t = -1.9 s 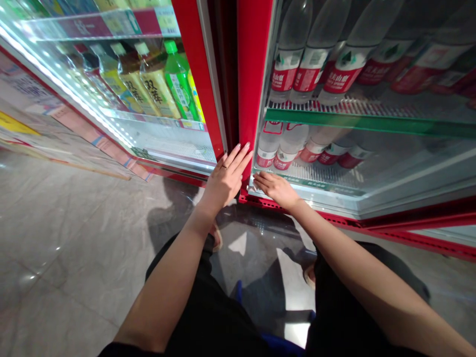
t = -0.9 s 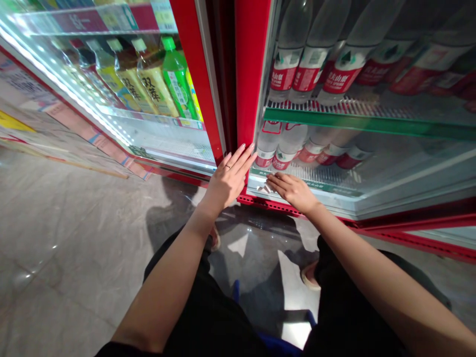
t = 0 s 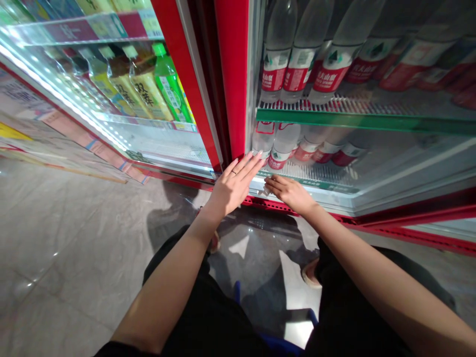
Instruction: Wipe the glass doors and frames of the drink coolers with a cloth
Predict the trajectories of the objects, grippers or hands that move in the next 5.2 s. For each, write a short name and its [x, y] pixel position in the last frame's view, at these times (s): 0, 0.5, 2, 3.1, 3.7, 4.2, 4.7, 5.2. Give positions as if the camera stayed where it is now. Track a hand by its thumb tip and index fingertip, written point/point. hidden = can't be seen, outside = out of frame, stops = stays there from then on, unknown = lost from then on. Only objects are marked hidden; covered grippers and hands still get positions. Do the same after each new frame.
small white cloth: [266, 189] [262, 185] [273, 184] [275, 184] [270, 181] [269, 181] [270, 181] [285, 183]
left hand: [245, 183]/[264, 160] [245, 184]/[263, 161] [246, 183]/[263, 160] [247, 183]/[264, 161] [248, 183]/[266, 160] [247, 183]/[265, 160] [248, 184]/[267, 161] [256, 182]/[276, 161]
right hand: [273, 190]/[262, 186] [270, 187]/[259, 182] [281, 187]/[269, 180] [283, 186]/[271, 179] [277, 183]/[265, 177] [276, 183]/[264, 177] [277, 183]/[266, 177] [293, 186]/[279, 179]

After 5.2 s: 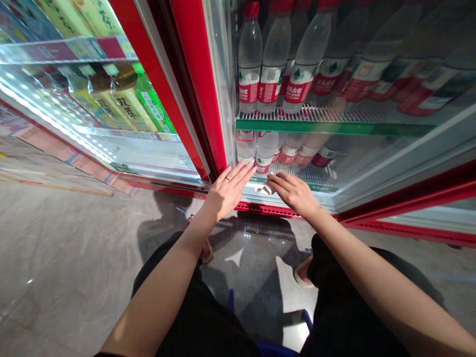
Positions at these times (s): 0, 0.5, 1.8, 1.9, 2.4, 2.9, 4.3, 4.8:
small white cloth: [267, 186] [275, 188] [299, 193] [306, 192] [320, 190] [331, 190] [337, 193] [338, 190]
left hand: [239, 188]/[256, 167] [250, 189]/[270, 170] [275, 189]/[301, 170] [276, 189]/[303, 170] [281, 193]/[310, 177] [287, 196]/[316, 183] [342, 191]/[334, 191] [342, 190]/[335, 189]
right hand: [274, 189]/[262, 183] [281, 190]/[272, 184] [305, 194]/[295, 192] [314, 192]/[302, 186] [328, 191]/[315, 184] [336, 194]/[323, 185] [354, 196]/[346, 191] [421, 201]/[419, 196]

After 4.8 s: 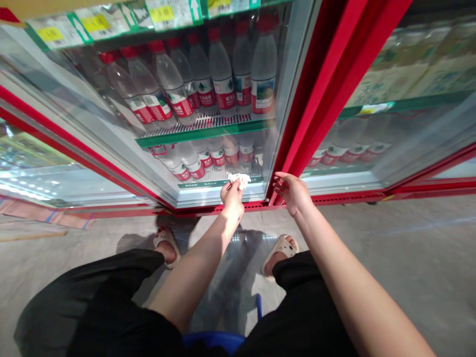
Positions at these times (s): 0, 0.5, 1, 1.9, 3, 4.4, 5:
small white cloth: [239, 180] [255, 185] [264, 186] [264, 191] [247, 188] [219, 193] [212, 193]
left hand: [242, 180]/[236, 180] [258, 181]/[252, 182] [266, 179]/[260, 182] [265, 185]/[259, 186] [249, 187]/[244, 186] [221, 188]/[213, 191] [211, 188]/[204, 190]
right hand: [278, 176]/[277, 173] [301, 172]/[302, 170] [294, 170]/[294, 167] [290, 171]/[287, 167] [269, 174]/[264, 172] [235, 180]/[229, 181] [220, 186]/[215, 188]

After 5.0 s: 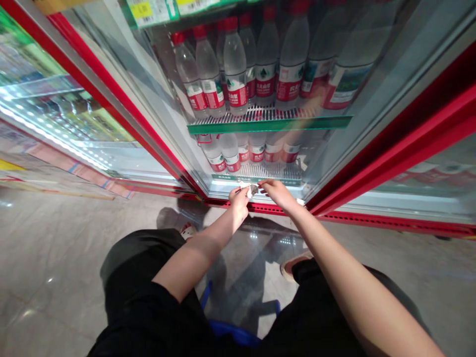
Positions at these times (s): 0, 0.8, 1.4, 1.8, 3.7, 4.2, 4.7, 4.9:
small white cloth: [250, 190] [227, 189] [223, 189] [212, 186] hidden [210, 194] [221, 193] [227, 193]
left hand: [250, 185]/[242, 185] [229, 185]/[222, 186] [225, 185]/[218, 185] [215, 183]/[208, 184] unknown
right hand: [262, 185]/[256, 186] [242, 196]/[238, 195] [233, 199]/[229, 198] [229, 199]/[225, 198] [237, 199]/[231, 199] [247, 205]/[240, 205] [256, 209]/[249, 209] [260, 212]/[254, 211]

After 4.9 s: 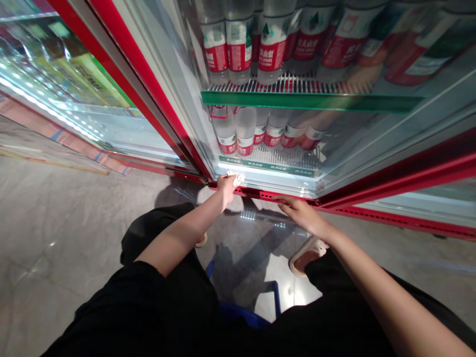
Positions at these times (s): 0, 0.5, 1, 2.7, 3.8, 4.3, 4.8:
small white cloth: [237, 178] [248, 179] [261, 184] hidden [328, 191] [322, 195] [316, 195]
left hand: [240, 175]/[233, 173] [252, 175]/[243, 173] [261, 180]/[254, 177] unknown
right hand: [278, 203]/[269, 201] [281, 202]/[270, 196] [286, 203]/[276, 199] [347, 216]/[329, 205] [368, 215]/[355, 208] [364, 216]/[350, 208] [357, 212]/[345, 199]

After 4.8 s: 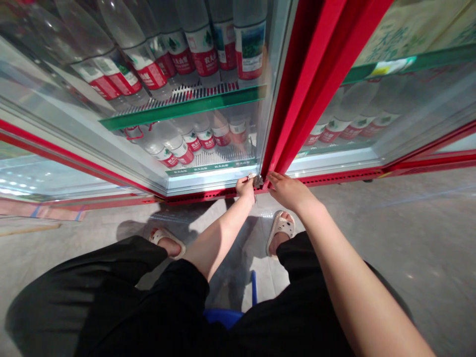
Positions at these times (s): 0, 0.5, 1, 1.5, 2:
right hand: [271, 186]/[266, 177] [270, 197]/[263, 187] [267, 196]/[260, 189] [275, 192]/[271, 189] [271, 195]/[266, 191]

